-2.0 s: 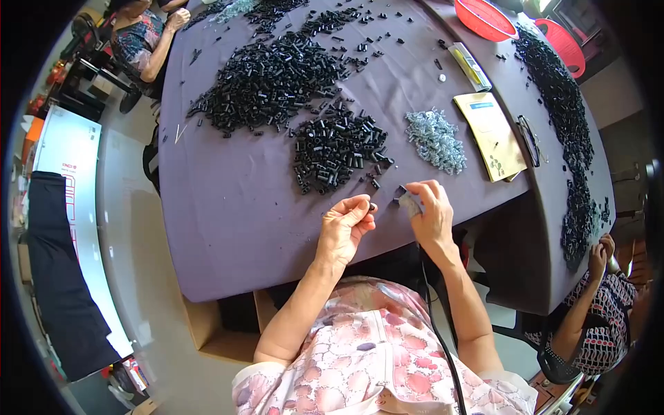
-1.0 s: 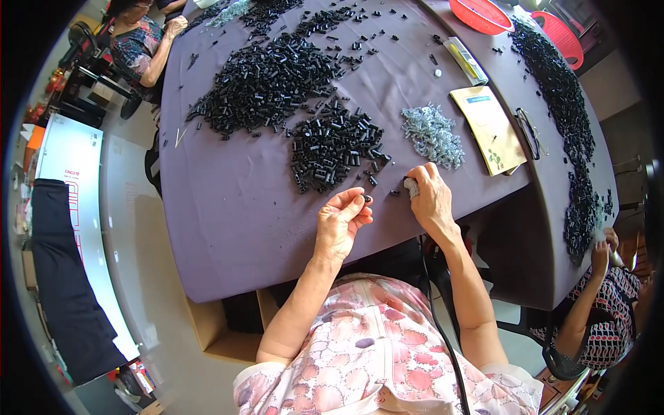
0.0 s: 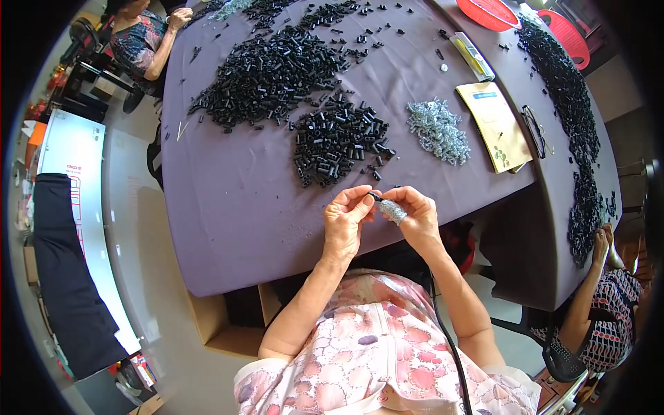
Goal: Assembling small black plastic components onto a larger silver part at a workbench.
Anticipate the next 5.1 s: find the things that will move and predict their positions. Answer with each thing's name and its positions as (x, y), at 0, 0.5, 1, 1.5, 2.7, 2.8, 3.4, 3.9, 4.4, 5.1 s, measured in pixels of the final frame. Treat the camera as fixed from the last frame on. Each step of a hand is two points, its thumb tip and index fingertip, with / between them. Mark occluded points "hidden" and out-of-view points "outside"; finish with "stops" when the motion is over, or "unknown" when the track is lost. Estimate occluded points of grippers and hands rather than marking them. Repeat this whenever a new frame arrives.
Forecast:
small black plastic component: (373, 195) (375, 195) (373, 194) (371, 194) (373, 196) (374, 196) (376, 200) (263, 238) (243, 259) (252, 233)
left hand: (368, 196)/(368, 188) (368, 197)/(366, 188) (368, 195)/(367, 187) (364, 193)/(362, 182) (365, 196)/(358, 178) (366, 196)/(359, 179) (365, 203)/(356, 185) (267, 240)/(262, 237) (251, 253)/(240, 247) (373, 214)/(373, 203)
right hand: (385, 208)/(383, 198) (392, 210)/(387, 200) (386, 206)/(383, 197) (381, 205)/(385, 197) (362, 214)/(366, 190) (362, 214)/(367, 190) (366, 215)/(366, 196) (394, 208)/(386, 198) (395, 180)/(386, 170) (389, 181)/(387, 177)

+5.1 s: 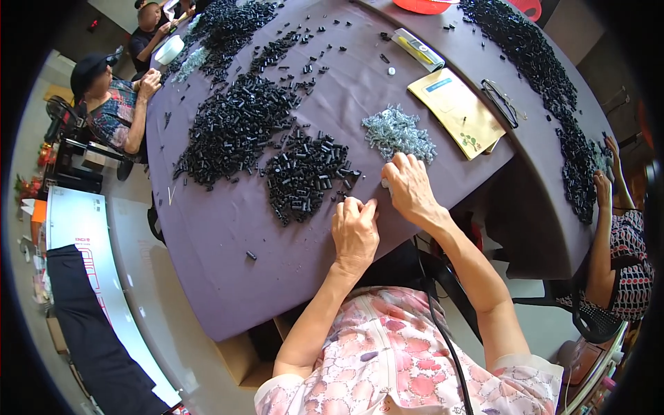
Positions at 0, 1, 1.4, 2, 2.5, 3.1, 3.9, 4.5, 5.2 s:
small black plastic component: hidden (359, 196) (365, 204) (346, 208) (329, 207) (347, 205) stops
left hand: (373, 214)/(373, 202) (363, 199)/(361, 189) (367, 207)/(365, 198) (349, 214)/(343, 202) (335, 209)/(333, 201) (345, 204)/(349, 200) (344, 203)/(343, 194) (347, 201)/(345, 193) (340, 199)/(337, 192)
right hand: (390, 181)/(388, 177) (393, 204)/(380, 191) (386, 207)/(375, 196) (360, 211)/(357, 201) (358, 181)/(353, 171) (368, 215)/(354, 202) (364, 216)/(361, 206) (370, 212)/(362, 207) (368, 207)/(356, 204)

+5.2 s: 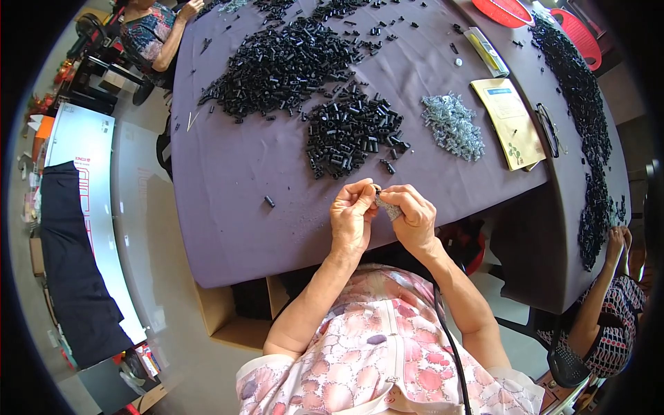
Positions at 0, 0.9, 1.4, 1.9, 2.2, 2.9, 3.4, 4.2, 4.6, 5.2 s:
small black plastic component: (377, 190) (375, 188) (375, 191) (376, 190) (378, 193) (381, 199) (385, 198) (392, 196) (399, 202) (411, 201)
left hand: (368, 187)/(366, 180) (369, 189)/(366, 180) (372, 191)/(369, 183) (373, 192)/(371, 182) (371, 192)/(367, 181) (374, 195)/(365, 189) (373, 194)/(364, 184) (382, 193)/(378, 183) (387, 198)/(382, 189) (397, 197)/(391, 183)
right hand: (395, 201)/(385, 195) (394, 205)/(386, 192) (392, 205)/(389, 194) (394, 199)/(391, 194) (386, 202)/(388, 184) (387, 206)/(377, 190) (393, 205)/(380, 188) (388, 211)/(384, 184) (392, 215)/(390, 194) (402, 208)/(403, 190)

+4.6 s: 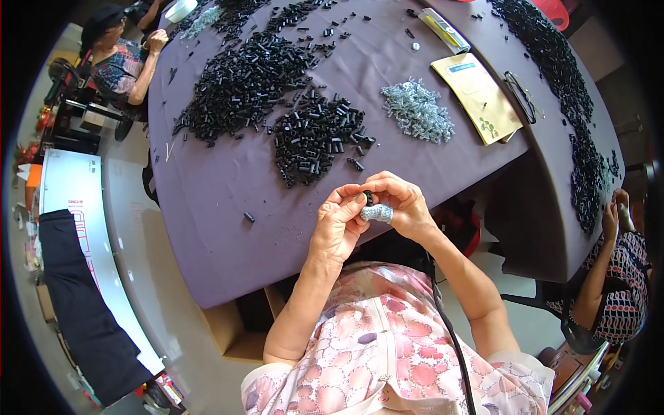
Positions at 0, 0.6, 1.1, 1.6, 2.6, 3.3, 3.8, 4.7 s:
small black plastic component: (368, 197) (379, 195) (305, 207) (252, 217) (217, 222) stops
small black plastic component: hidden hidden hidden hidden hidden (357, 175) (360, 177) (350, 195)
left hand: (360, 195)/(355, 186) (370, 192)/(363, 180) (321, 204)/(314, 196) (255, 218)/(249, 214) (348, 169)/(351, 161) (346, 182)/(344, 177) (358, 178)/(358, 169) (354, 199)/(349, 191)
right hand: (367, 211)/(361, 191) (377, 203)/(374, 185) (386, 182)/(378, 163) (402, 124)/(391, 115) (416, 127)/(402, 114) (395, 115)/(389, 111) (388, 130)/(389, 126) (396, 145)/(392, 134)

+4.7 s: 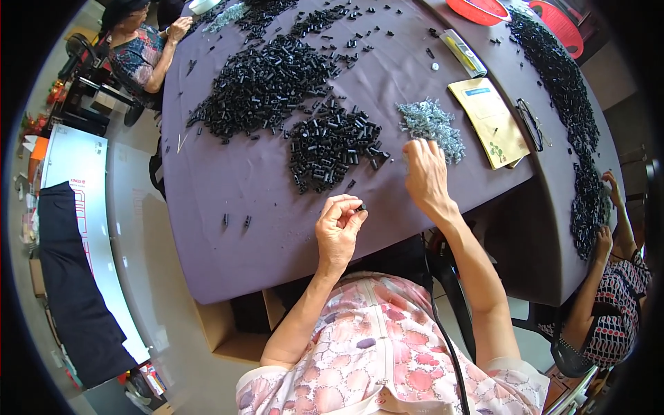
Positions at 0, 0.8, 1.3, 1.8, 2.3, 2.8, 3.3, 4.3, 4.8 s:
small black plastic component: (361, 207) (359, 208) (341, 206) (349, 201) (360, 199) (361, 200) (361, 199) (366, 212) (372, 211)
left hand: (364, 211)/(360, 204) (353, 208)/(355, 199) (331, 206)/(335, 198) (341, 202)/(342, 194) (351, 203)/(352, 190) (355, 205)/(353, 190) (355, 205)/(355, 190) (359, 211)/(352, 199) (364, 210)/(355, 199)
right hand: (409, 163)/(406, 152) (371, 218)/(372, 206) (374, 195)/(361, 180) (375, 212)/(363, 200) (370, 206)/(367, 200) (369, 208)/(370, 206) (369, 205)/(374, 205) (359, 232)/(359, 206) (366, 228)/(363, 206)

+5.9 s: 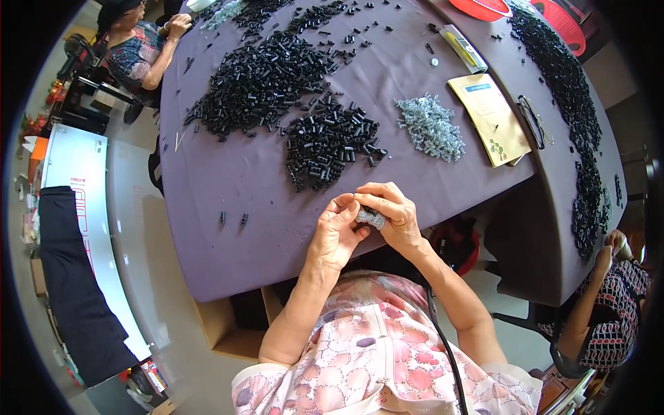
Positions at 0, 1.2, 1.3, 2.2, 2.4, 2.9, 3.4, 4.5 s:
small black plastic component: (366, 210) (356, 209) (357, 210) (355, 215) (354, 215) (359, 218) (326, 220) hidden
left hand: (354, 205)/(348, 197) (349, 209)/(342, 194) (348, 212)/(341, 195) (347, 213)/(338, 197) (344, 215)/(337, 200) (348, 218)/(338, 202) (330, 221)/(321, 214) (269, 218)/(267, 213)
right hand: (366, 211)/(359, 196) (360, 221)/(366, 197) (355, 227)/(359, 196) (354, 229)/(350, 206) (353, 226)/(350, 208) (352, 228)/(351, 212) (357, 236)/(356, 208) (422, 149)/(414, 142)

